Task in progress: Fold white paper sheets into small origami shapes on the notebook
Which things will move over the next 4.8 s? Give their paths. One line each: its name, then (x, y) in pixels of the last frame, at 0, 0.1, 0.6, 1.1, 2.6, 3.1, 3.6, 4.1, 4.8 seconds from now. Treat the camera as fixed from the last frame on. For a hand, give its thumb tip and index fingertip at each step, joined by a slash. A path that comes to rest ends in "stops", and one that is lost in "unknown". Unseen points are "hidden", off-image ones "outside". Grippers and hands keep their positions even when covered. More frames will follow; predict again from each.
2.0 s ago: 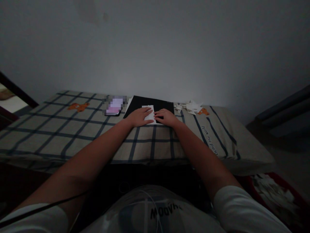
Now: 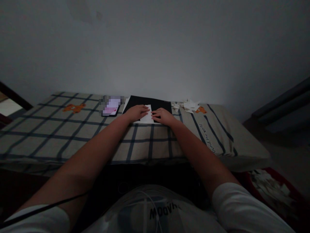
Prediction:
left hand: (148, 113)/(150, 111) (148, 115)/(150, 110) (149, 123)/(149, 110) (149, 117)/(149, 111) (146, 107)/(147, 107) (147, 112)/(147, 107) (146, 113)/(147, 104) (145, 108)/(146, 104) (147, 108)/(146, 105)

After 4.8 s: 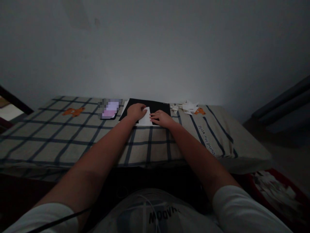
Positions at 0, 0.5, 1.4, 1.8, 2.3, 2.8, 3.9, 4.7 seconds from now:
white paper sheet: (146, 116) (146, 119) (151, 117) (154, 113) (154, 114) (154, 113) (154, 113) (153, 118)
left hand: (146, 110)/(146, 107) (149, 114)/(152, 111) (154, 120)/(154, 117) (151, 117)/(152, 113) (151, 118)/(153, 110) (149, 117)/(151, 106) (146, 108)/(146, 106) (148, 110)/(147, 104)

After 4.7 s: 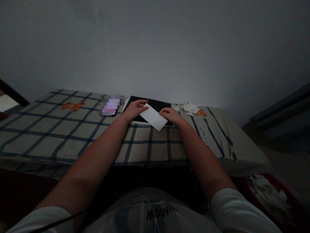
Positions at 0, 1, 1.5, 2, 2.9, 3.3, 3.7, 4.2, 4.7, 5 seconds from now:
white paper sheet: (154, 117) (155, 110) (152, 112) (151, 113) (153, 117) (155, 118) stops
left hand: (149, 108)/(148, 102) (149, 104)/(152, 107) (152, 106)/(154, 107) (157, 109)/(154, 111) (156, 108)/(154, 110) (157, 110)/(154, 111) (155, 107)/(152, 109) (155, 107)/(151, 109) stops
right hand: (160, 114)/(159, 115) (159, 109)/(160, 111) (157, 110)/(160, 112) stops

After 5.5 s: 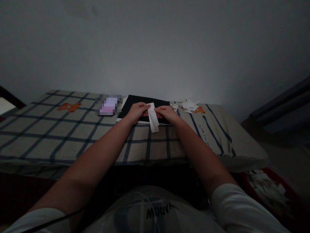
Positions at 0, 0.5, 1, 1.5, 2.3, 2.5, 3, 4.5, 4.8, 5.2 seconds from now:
white paper sheet: (153, 117) (154, 115) (153, 115) (152, 113) (154, 110) (153, 110) (153, 108) (153, 105) stops

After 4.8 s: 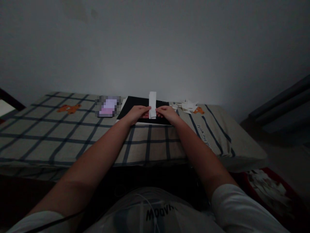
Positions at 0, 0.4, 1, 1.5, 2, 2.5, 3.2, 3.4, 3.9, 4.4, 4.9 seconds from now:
white paper sheet: (153, 106) (152, 104) (153, 102) (153, 100) (154, 99) (154, 100) (153, 104) (153, 105) (152, 108) (152, 111) (153, 115)

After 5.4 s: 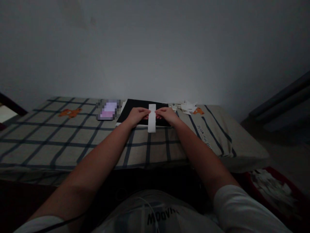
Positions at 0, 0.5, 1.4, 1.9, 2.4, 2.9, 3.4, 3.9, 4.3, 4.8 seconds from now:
white paper sheet: (152, 118) (152, 121) (153, 123) (154, 120) (155, 117) (153, 115) (152, 113) (153, 110) stops

